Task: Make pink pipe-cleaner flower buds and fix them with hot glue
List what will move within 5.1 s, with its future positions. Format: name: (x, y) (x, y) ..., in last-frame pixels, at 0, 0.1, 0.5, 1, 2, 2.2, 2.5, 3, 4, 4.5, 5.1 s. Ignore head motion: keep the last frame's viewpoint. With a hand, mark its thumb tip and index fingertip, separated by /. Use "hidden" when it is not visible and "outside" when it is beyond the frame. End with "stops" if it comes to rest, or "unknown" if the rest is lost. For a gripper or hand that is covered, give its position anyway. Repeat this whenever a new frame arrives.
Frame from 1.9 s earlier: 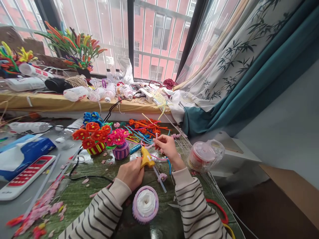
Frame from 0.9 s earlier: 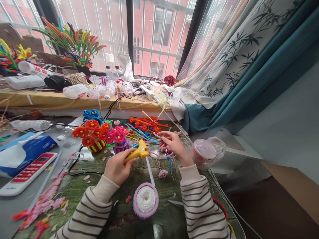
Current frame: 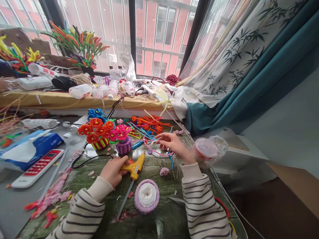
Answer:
long pink pipe cleaner: (148, 147) (148, 147) (148, 146) (150, 147) (152, 146) (154, 141) (151, 133) (141, 125) (126, 171) (129, 162) (130, 158)
left hand: (122, 172)/(126, 168) (123, 173)/(127, 169) (138, 153)/(141, 146) (149, 145)/(148, 147) (145, 143)/(146, 146) (148, 144)/(148, 150) (154, 137)/(154, 137) (141, 124)/(143, 124) (153, 141)/(151, 141) (145, 134)/(146, 136) (143, 131)/(143, 136)
right hand: (159, 143)/(155, 139) (158, 144)/(155, 141) (149, 147)/(148, 141) (150, 145)/(151, 143) (159, 152)/(159, 152) (162, 143)/(162, 146) (161, 140)/(161, 142) (162, 140)/(164, 146) (154, 139)/(156, 142) (151, 152)/(150, 149) (148, 155)/(147, 152)

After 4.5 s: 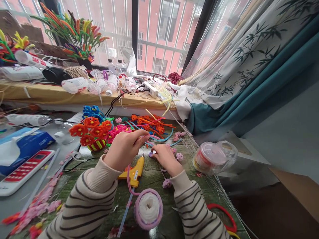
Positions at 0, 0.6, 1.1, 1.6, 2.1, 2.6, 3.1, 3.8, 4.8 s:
long pink pipe cleaner: (129, 169) (131, 166) (131, 165) (131, 165) (132, 165) (135, 166) (138, 162) (136, 160) (132, 160)
small purple pipe-cleaner coil: (151, 155) (146, 156) (145, 156) (145, 156) (149, 157) (155, 143) (151, 141) (154, 131) (158, 139)
left hand: (148, 137)/(148, 139) (146, 134)/(145, 139) (145, 135)/(144, 140) (146, 136)/(145, 140) (146, 136)/(146, 140) (153, 139)/(153, 138) (153, 137)/(151, 139) (149, 135)/(149, 135) (152, 138)/(150, 145)
right hand: (152, 155)/(151, 152) (148, 158)/(147, 155) (147, 158)/(148, 156) (146, 157)/(147, 155) (152, 156)/(151, 157) (154, 144)/(155, 148) (153, 140)/(149, 143) (152, 138)/(150, 131) (160, 140)/(157, 142)

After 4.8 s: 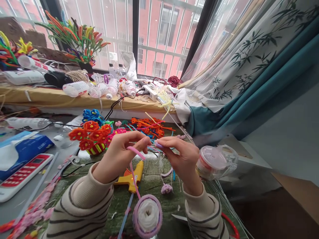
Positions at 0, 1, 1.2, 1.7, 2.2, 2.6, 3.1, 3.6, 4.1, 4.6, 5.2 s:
long pink pipe cleaner: (132, 166) (133, 168) (131, 170) (131, 172) (129, 175) (129, 180) (130, 180) (129, 180) (132, 178) (133, 175) (131, 179)
right hand: (160, 145)/(157, 147) (158, 147)/(157, 140) (156, 149)/(155, 140) (156, 143)/(158, 148) (155, 142)/(158, 149) (155, 142)/(157, 150) (157, 141)/(159, 148) (156, 141)/(158, 149) (158, 140)/(159, 147) (161, 139)/(161, 146) (157, 141)/(158, 148)

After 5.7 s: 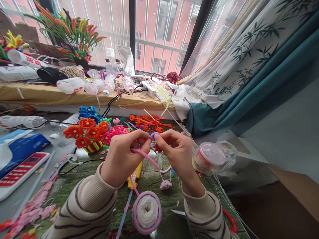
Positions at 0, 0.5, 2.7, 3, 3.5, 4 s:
long pink pipe cleaner: (131, 177) (130, 176) (69, 215) (112, 189) (130, 165) (129, 162)
small purple pipe-cleaner coil: (154, 136) (154, 136) (148, 143) (149, 141) (156, 134) (155, 136)
left hand: (151, 143)/(151, 146) (150, 143)/(150, 147) (80, 169)/(85, 179) (150, 143)/(146, 143) (157, 141)/(155, 143) (155, 136)/(154, 139)
right hand: (155, 137)/(155, 144) (155, 136)/(155, 142) (150, 142)/(149, 146) (150, 142)/(149, 147) (157, 134)/(157, 142) (159, 131)/(154, 144)

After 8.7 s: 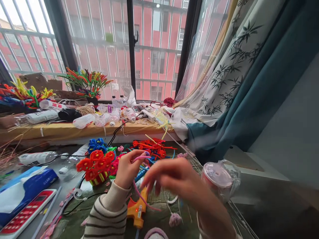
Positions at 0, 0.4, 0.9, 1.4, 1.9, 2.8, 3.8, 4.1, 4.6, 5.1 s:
long pink pipe cleaner: (134, 184) (141, 182) (134, 193) (136, 197) (137, 191) (135, 197) (141, 182) (144, 178) (141, 181) (141, 182)
small purple pipe-cleaner coil: (147, 154) (148, 154) (152, 162) (149, 162) (146, 163) (157, 160) (155, 155) (154, 152) (154, 156) (153, 157)
left hand: (147, 156)/(147, 156) (148, 155)/(148, 156) (153, 162)/(149, 157) (156, 170)/(155, 167) (150, 167)/(153, 158) (151, 157)/(151, 163) (155, 158)/(153, 157) (155, 157)/(153, 156) (149, 152)/(149, 157) (150, 153)/(149, 156)

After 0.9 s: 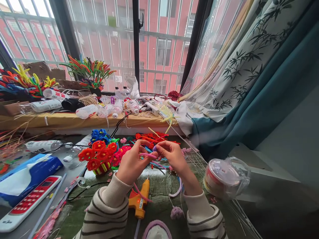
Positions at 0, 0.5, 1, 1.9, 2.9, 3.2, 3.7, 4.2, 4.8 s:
long pink pipe cleaner: (136, 185) (138, 188) (139, 182) (137, 188) (143, 175) (146, 171) (143, 174) (143, 175) (147, 175)
small purple pipe-cleaner coil: (155, 155) (152, 155) (149, 156) (159, 153) (159, 148) (157, 145) (158, 149) stops
left hand: (156, 155)/(152, 150) (158, 164)/(157, 160) (153, 160)/(156, 151) (154, 150)/(154, 156) (158, 151)/(156, 149) (159, 150)/(157, 149) (152, 145)/(152, 149) (153, 145)/(152, 149) (156, 146)/(155, 151)
right hand: (155, 146)/(155, 149) (155, 154)/(153, 153) (160, 159)/(157, 159) (159, 151)/(158, 153) (161, 150)/(158, 142) (158, 150)/(156, 145) (157, 152)/(156, 151) stops

